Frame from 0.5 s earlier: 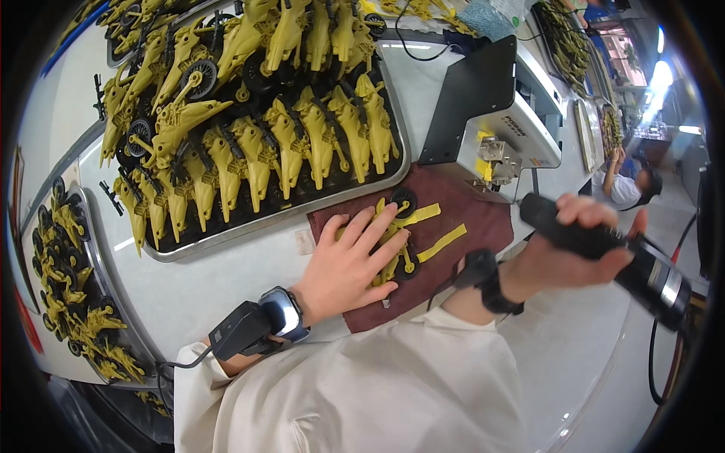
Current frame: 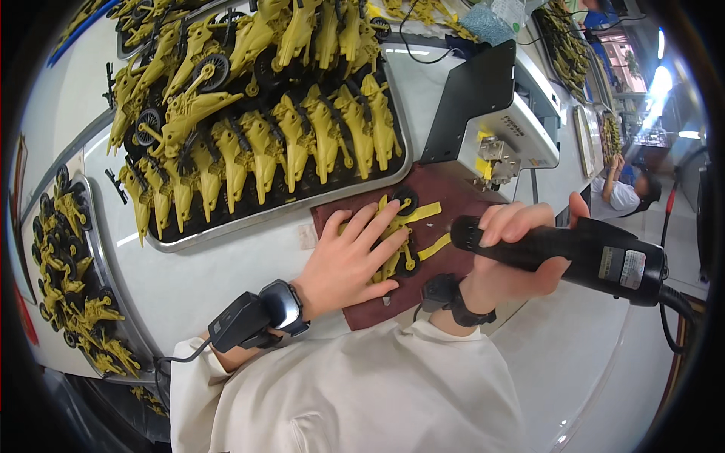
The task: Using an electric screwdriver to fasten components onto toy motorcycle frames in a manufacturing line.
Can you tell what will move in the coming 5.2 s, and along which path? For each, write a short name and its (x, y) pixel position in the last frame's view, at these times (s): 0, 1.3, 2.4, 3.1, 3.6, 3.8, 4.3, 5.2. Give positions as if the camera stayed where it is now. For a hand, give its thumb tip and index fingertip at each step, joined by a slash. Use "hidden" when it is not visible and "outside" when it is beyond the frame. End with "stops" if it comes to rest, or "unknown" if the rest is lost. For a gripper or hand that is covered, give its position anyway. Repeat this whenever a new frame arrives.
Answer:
black electric screwdriver: (566, 254) (606, 204) (497, 333) (598, 180) (528, 321) (522, 298) (517, 292) (550, 272)
right hand: (570, 264)/(576, 182) (614, 188)/(619, 161) (432, 344)/(486, 274) (588, 160)/(599, 140) (514, 350)/(557, 263) (501, 306)/(534, 242) (502, 297)/(526, 246) (559, 264)/(558, 239)

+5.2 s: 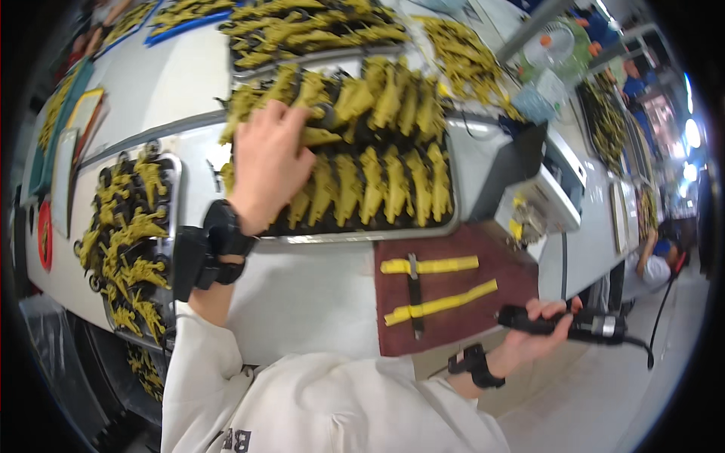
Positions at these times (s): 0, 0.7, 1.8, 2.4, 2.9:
black electric screwdriver: (564, 324) (605, 248) (542, 279) (610, 292) (559, 305)
yellow toy motorcycle: (290, 136) (431, 287) (429, 278) stops
left hand: (299, 146)/(306, 113) (435, 331)/(451, 292) (428, 312)/(445, 288) stops
right hand: (572, 315)/(574, 295) (594, 224)/(622, 213) (501, 268)/(541, 237) (604, 264)/(624, 246) (545, 300)/(583, 252)

